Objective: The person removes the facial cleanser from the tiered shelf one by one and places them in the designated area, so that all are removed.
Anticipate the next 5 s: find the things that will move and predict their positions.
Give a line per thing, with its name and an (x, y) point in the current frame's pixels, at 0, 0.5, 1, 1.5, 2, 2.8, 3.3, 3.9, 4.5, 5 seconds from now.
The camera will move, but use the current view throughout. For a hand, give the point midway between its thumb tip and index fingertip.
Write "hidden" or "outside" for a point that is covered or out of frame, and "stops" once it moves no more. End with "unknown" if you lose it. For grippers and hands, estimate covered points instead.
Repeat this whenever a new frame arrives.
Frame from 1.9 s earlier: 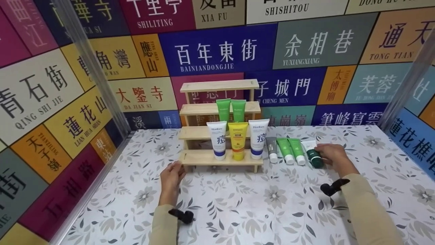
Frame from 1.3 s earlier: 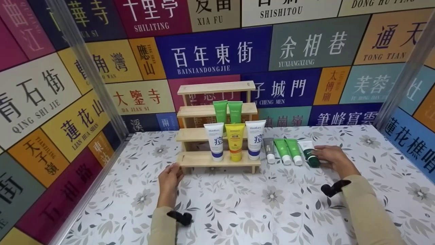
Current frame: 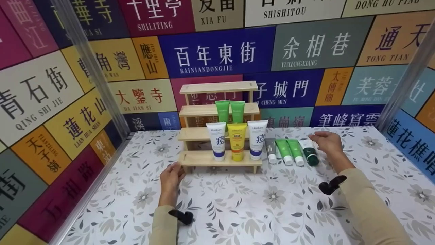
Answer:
green cleanser tube with white cap: (238, 113) (238, 113) (238, 113) (238, 113) (238, 113) (238, 113) (238, 113) (246, 111) (274, 112) (297, 119)
right hand: (316, 130) (300, 110) (282, 100) (265, 97) (255, 95) (247, 101) (246, 106) (254, 100) (283, 97) (305, 103)

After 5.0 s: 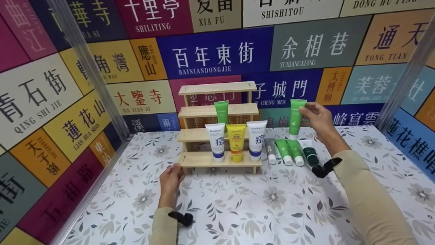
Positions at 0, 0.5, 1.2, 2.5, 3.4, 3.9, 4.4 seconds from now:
green cleanser tube with white cap: (296, 119) (317, 131) (327, 147) (322, 156) (322, 153) stops
right hand: (304, 103) (323, 114) (333, 128) (327, 144) (328, 146) (330, 141) (317, 119)

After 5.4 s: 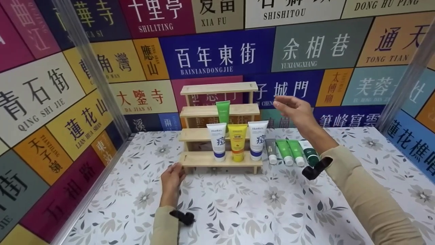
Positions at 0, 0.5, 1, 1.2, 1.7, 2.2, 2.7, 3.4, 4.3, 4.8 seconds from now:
green cleanser tube with white cap: (223, 113) (223, 113) (223, 113) (223, 113) (223, 113) (224, 113) (225, 112) (247, 91) (288, 104) (290, 130)
right hand: (278, 98) (261, 91) (244, 93) (239, 95) (234, 100) (232, 104) (232, 101) (256, 77) (304, 88) (304, 113)

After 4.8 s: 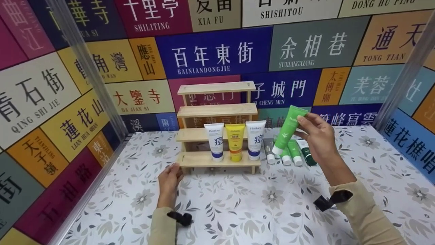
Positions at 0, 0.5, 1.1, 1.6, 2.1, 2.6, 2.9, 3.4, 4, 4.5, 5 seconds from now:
green cleanser tube with white cap: (287, 130) (285, 149) (280, 165) (276, 175) (276, 180) stops
right hand: (302, 112) (298, 130) (289, 143) (283, 153) (280, 160) (280, 162) (280, 162) (280, 163) (279, 167) (280, 166) (280, 142)

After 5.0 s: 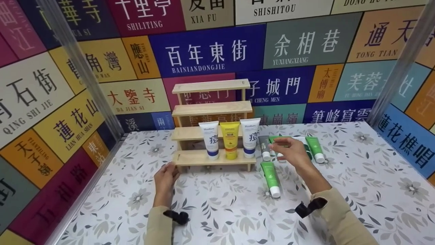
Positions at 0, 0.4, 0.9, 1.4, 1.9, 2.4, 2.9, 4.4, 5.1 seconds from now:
white and blue cleanser tube: (249, 137) (249, 137) (249, 137) (249, 137) (249, 138) (260, 136) (277, 142) (286, 178) (286, 179)
right hand: (275, 139) (269, 122) (263, 120) (258, 125) (255, 127) (267, 124) (283, 129) (289, 165) (289, 166)

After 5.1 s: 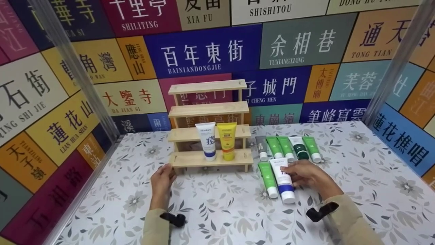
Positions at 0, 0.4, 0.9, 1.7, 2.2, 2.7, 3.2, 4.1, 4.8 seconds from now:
right hand: (286, 166) (287, 166) (288, 166) (289, 164) (288, 150) (275, 135) (253, 126) (239, 127) (232, 133)

